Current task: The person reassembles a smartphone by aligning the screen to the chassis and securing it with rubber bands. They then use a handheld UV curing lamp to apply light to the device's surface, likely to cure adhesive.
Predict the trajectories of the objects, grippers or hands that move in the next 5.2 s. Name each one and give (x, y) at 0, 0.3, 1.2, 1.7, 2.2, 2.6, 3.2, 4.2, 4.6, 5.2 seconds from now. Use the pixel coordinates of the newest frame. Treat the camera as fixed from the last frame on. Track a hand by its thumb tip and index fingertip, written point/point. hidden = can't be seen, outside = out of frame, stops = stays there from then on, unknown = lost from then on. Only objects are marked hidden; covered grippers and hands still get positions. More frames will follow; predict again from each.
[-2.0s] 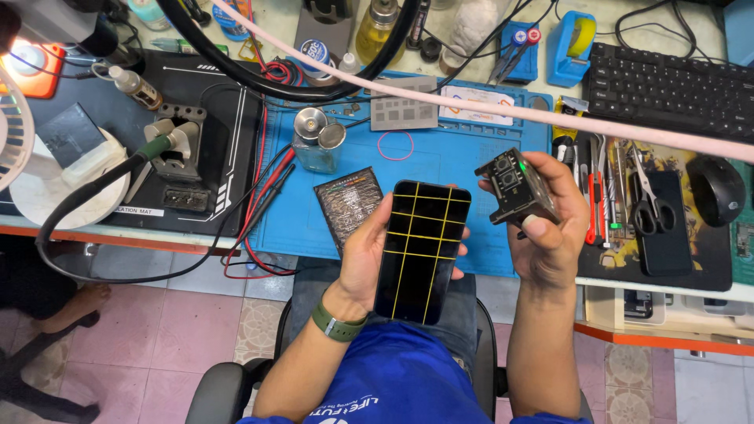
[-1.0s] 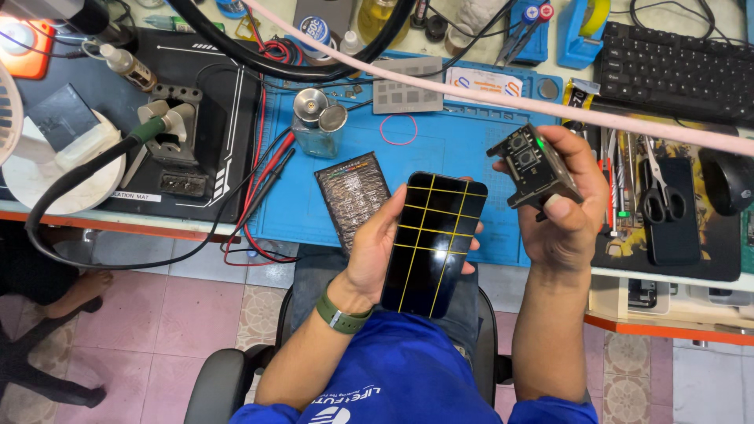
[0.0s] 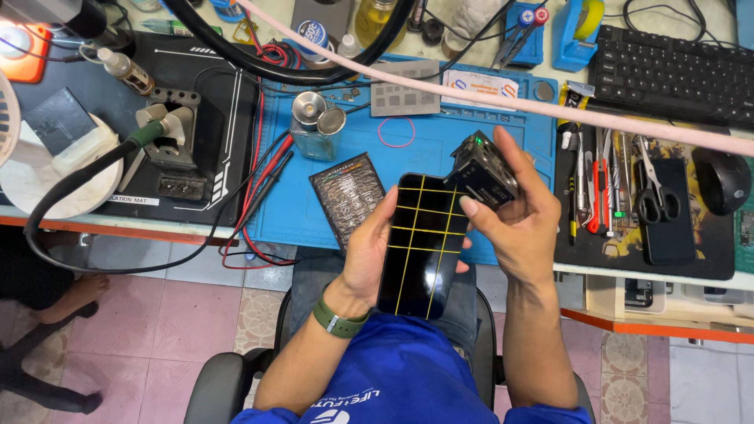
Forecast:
black smartphone with yellow rubber bands: (424, 246) (422, 246) (410, 248) (393, 239) (381, 240) (368, 241) (341, 214) (323, 215) (379, 245) (387, 250)
black UV curing lamp with green LED: (484, 172) (533, 152) (481, 157) (432, 219) (407, 179) (371, 185) (363, 251) (360, 250) (311, 240) (328, 236)
left hand: (391, 188)/(454, 192) (387, 187)/(453, 182) (361, 207)/(431, 193) (331, 215)/(405, 171) (313, 204)/(378, 165) (305, 204)/(361, 165) (265, 195)/(317, 145) (225, 209)/(281, 140) (276, 206)/(327, 147) (287, 210)/(349, 149)
right hand: (463, 204)/(503, 133) (537, 185)/(549, 118) (465, 200)/(549, 94) (415, 250)/(503, 183) (388, 210)/(446, 138) (356, 227)/(388, 141) (349, 282)/(378, 205) (350, 289)/(361, 201) (303, 290)/(332, 189) (315, 288)/(349, 185)

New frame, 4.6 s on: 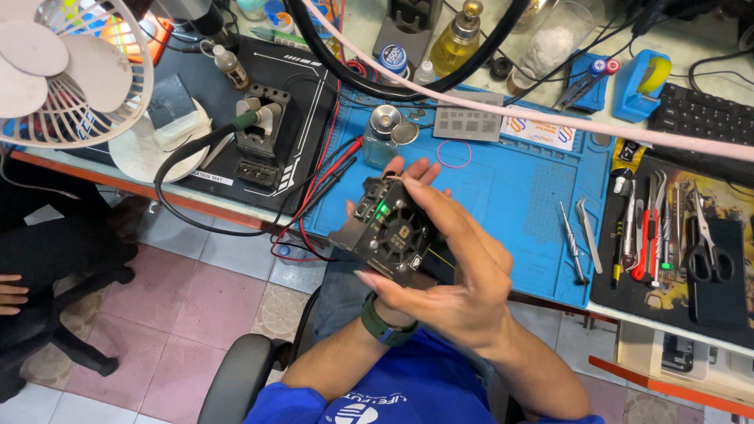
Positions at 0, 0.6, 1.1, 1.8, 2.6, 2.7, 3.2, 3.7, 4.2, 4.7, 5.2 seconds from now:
black smartphone with yellow rubber bands: (431, 252) (440, 258) (412, 239) (480, 234) (489, 275) (484, 283) (448, 281) (436, 248) (455, 253) (442, 246) (436, 263)
black UV curing lamp with green LED: (388, 231) (404, 230) (504, 180) (599, 185) (600, 170) (559, 168) (412, 170) (530, 167) (545, 196) (533, 272) (527, 136)
left hand: (344, 201)/(398, 155) (355, 205)/(418, 159) (329, 175)/(417, 157) (479, 146)/(524, 182) (464, 170)/(536, 217) (458, 175)/(540, 220) (408, 184)/(490, 204) (379, 154)/(468, 171) (404, 154)/(493, 177) (392, 158)/(468, 172) (371, 168)/(472, 173)
right hand: (369, 276)/(417, 188) (381, 276)/(433, 186) (496, 216)/(496, 139) (594, 230)/(608, 154) (598, 215)/(582, 128) (575, 207)/(547, 121) (453, 202)/(382, 137) (533, 211)/(543, 121) (548, 238)/(556, 151) (547, 313)/(535, 223) (523, 189)/(539, 92)

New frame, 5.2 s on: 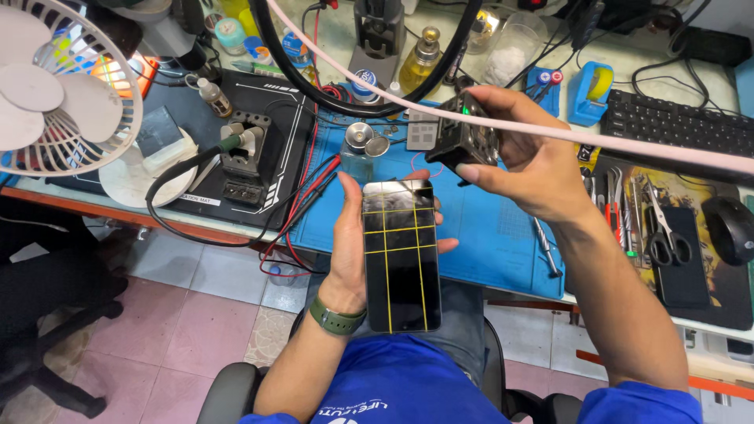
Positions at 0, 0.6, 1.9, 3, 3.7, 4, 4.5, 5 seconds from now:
black smartphone with yellow rubber bands: (402, 256) (398, 246) (379, 239) (391, 264) (377, 245) (369, 230) stops
black UV curing lamp with green LED: (465, 133) (460, 163) (352, 143) (399, 120) (373, 136) (417, 160) (428, 176) (426, 158)
left hand: (337, 174)/(426, 171) (337, 175)/(401, 172) (331, 181)/(374, 169) (351, 199)/(394, 187) (322, 189)/(394, 185) (316, 182)/(377, 169) (326, 186)/(379, 170) (318, 184)/(368, 158)
right hand: (467, 179)/(471, 96) (470, 201)/(452, 126) (367, 173)/(339, 110) (384, 140)/(378, 80) (371, 168)/(350, 92) (398, 196)/(418, 118) (415, 214)/(422, 134) (414, 193)/(420, 110)

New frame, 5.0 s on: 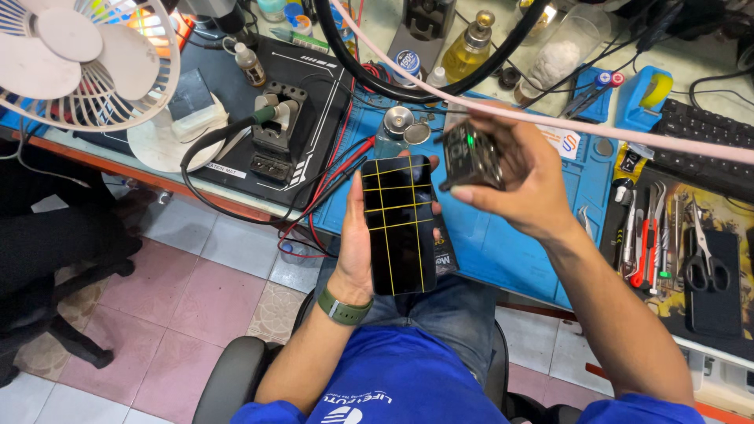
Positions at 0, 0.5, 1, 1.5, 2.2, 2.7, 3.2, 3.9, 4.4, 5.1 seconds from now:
black smartphone with yellow rubber bands: (399, 225) (414, 230) (425, 224) (395, 188) (379, 188) (404, 210) (414, 217) (385, 199) (459, 266) (470, 240)
black UV curing lamp with green LED: (475, 159) (484, 148) (418, 127) (435, 234) (447, 230) (371, 179) (390, 196) (421, 224) (564, 200) (543, 155)
left hand: (353, 173)/(408, 151) (374, 175)/(440, 173) (389, 187)/(447, 179) (352, 169)/(390, 136) (325, 168)/(364, 134) (329, 187)/(373, 158) (349, 195)/(392, 173) (336, 177)/(384, 153) (446, 193)/(512, 228) (443, 172)/(508, 194)
right hand: (457, 194)/(475, 105) (475, 184)/(483, 102) (409, 169)/(401, 92) (415, 252)/(449, 196) (425, 249)/(450, 196) (358, 213)/(389, 142) (375, 228)/(403, 159) (403, 252)/(417, 189) (580, 229)/(551, 175) (540, 191)/(558, 126)

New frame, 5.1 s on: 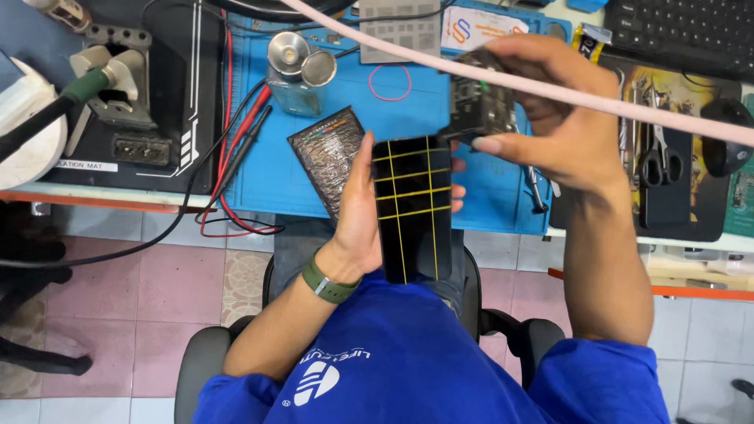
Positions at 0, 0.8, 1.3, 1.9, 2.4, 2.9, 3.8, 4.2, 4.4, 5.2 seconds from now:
black smartphone with yellow rubber bands: (413, 211) (431, 201) (438, 193) (430, 179) (433, 198) (420, 191) (419, 183) (426, 191) (424, 189) (437, 202)
black UV curing lamp with green LED: (481, 101) (536, 95) (535, 110) (512, 212) (452, 65) (501, 61) (511, 151) (524, 117) (528, 63) (507, 72)
left hand: (366, 134)/(449, 146) (385, 106)/(479, 125) (393, 101)/(478, 123) (386, 84)/(478, 108) (391, 105)/(481, 129) (375, 98)/(465, 121) (373, 90)/(464, 112) (382, 100)/(471, 119) (379, 98)/(470, 115) (400, 118)/(481, 139)
right hand: (482, 151)/(496, 57) (538, 153)/(571, 50) (540, 153)/(550, 57) (522, 251)/(524, 165) (465, 103)/(451, 11) (509, 105)/(505, 2) (504, 203)/(542, 110) (530, 155)/(551, 67) (522, 127)/(577, 21) (517, 103)/(500, 19)

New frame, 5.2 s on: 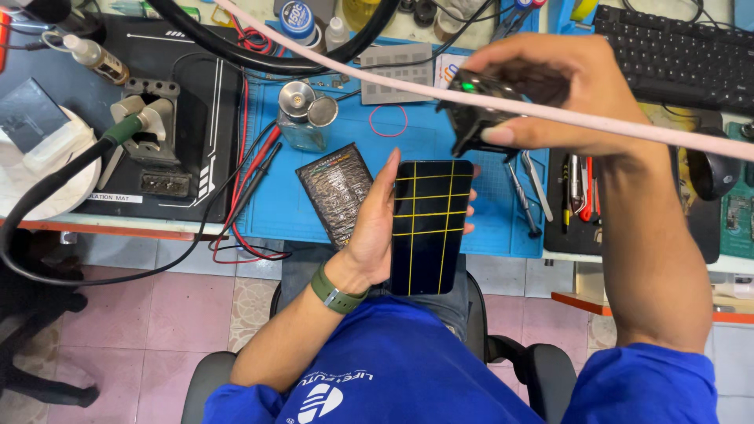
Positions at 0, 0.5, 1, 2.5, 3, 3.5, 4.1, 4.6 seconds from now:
black smartphone with yellow rubber bands: (429, 227) (426, 226) (433, 233) (410, 217) (405, 231) (401, 244) (424, 269) (418, 267)
black UV curing lamp with green LED: (483, 112) (494, 129) (434, 146) (473, 126) (442, 213) (441, 196) (437, 167) (458, 149)
left hand: (393, 152)/(467, 170) (389, 155)/(464, 174) (392, 169)/(460, 180) (366, 236)/(404, 152) (369, 232)/(411, 153) (361, 224)/(411, 159) (374, 176)/(474, 198) (368, 175)/(466, 198)
right hand: (492, 138)/(475, 68) (494, 152)/(473, 80) (447, 188)/(423, 68) (447, 154)/(501, 90) (424, 245)/(459, 160) (424, 228)/(455, 147) (453, 201)/(411, 124) (478, 187)/(448, 101)

